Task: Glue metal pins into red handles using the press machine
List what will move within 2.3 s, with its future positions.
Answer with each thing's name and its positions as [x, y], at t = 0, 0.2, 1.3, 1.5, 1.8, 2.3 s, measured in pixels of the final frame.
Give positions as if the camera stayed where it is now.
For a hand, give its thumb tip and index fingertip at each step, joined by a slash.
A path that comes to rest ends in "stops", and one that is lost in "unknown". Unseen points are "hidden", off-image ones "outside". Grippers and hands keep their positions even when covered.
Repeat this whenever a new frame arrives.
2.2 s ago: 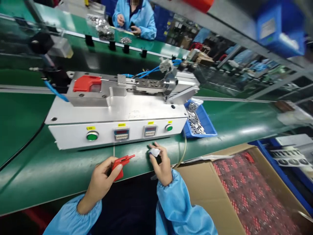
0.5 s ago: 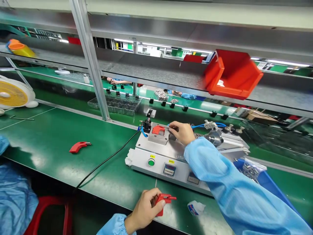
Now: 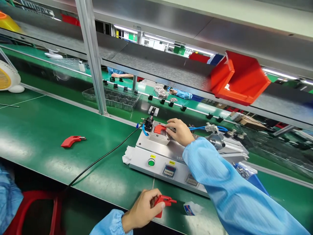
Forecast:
red plastic handle: [159, 129] [159, 129] [185, 158] stops
red plastic handle: [162, 203] [162, 202] [163, 135] [165, 129] [162, 129] [160, 131]
left hand: [163, 202]/[158, 206] [163, 200]/[159, 205] [162, 135]/[163, 131] [162, 124]/[165, 123] [159, 125]/[160, 127] [150, 162]/[150, 161]
right hand: [167, 128]/[164, 128] [162, 126]/[162, 127] [202, 166]/[197, 164] [203, 168]/[197, 165] [203, 168]/[196, 163] [219, 189]/[216, 186]

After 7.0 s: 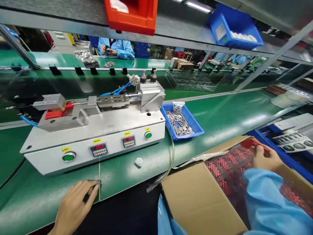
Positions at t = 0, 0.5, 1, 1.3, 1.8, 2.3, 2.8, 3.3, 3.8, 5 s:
red plastic handle: [253, 144] [123, 186] [101, 176] [102, 176] [103, 174] stops
small white glue bottle: [139, 162] [139, 162] [135, 165] [127, 170] [128, 172] [126, 172] [130, 173] [126, 174] [126, 173] [129, 170]
left hand: [98, 184]/[99, 183] [119, 193]/[123, 184] [101, 174]/[104, 173] [101, 174]/[104, 173] [102, 175]/[106, 171] stops
right hand: [257, 139]/[257, 147] [127, 184]/[122, 181] [125, 168]/[126, 163] [116, 172]/[117, 168] [116, 172]/[119, 173] [121, 165]/[121, 174] [121, 172]/[125, 165] [121, 172]/[116, 164] [121, 172]/[117, 164] [129, 161]/[121, 169]

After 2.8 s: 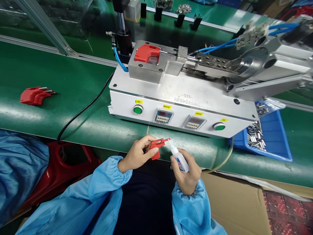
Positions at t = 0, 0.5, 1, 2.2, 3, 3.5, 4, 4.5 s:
small white glue bottle: [180, 160] [178, 159] [179, 158] [184, 158] [191, 153] stops
metal pin: hidden hidden hidden hidden hidden hidden [312, 119] [173, 40]
right hand: [174, 155]/[177, 150] [172, 153]/[173, 145] [172, 153]/[174, 146] [188, 150]/[173, 151] [244, 160]/[238, 153] [245, 119]/[250, 121] outside/[305, 114] [181, 41]/[172, 41]

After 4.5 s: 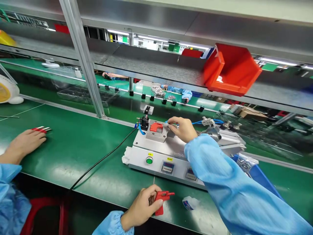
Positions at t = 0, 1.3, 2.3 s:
red plastic handle: [156, 127] [181, 152] [179, 151]
red plastic handle: [161, 200] [160, 202] [159, 127]
left hand: [162, 199]/[161, 198] [162, 198]/[162, 197] [157, 124]/[157, 126]
right hand: [170, 125]/[166, 124] [188, 147]/[185, 149] [221, 212]/[214, 211]

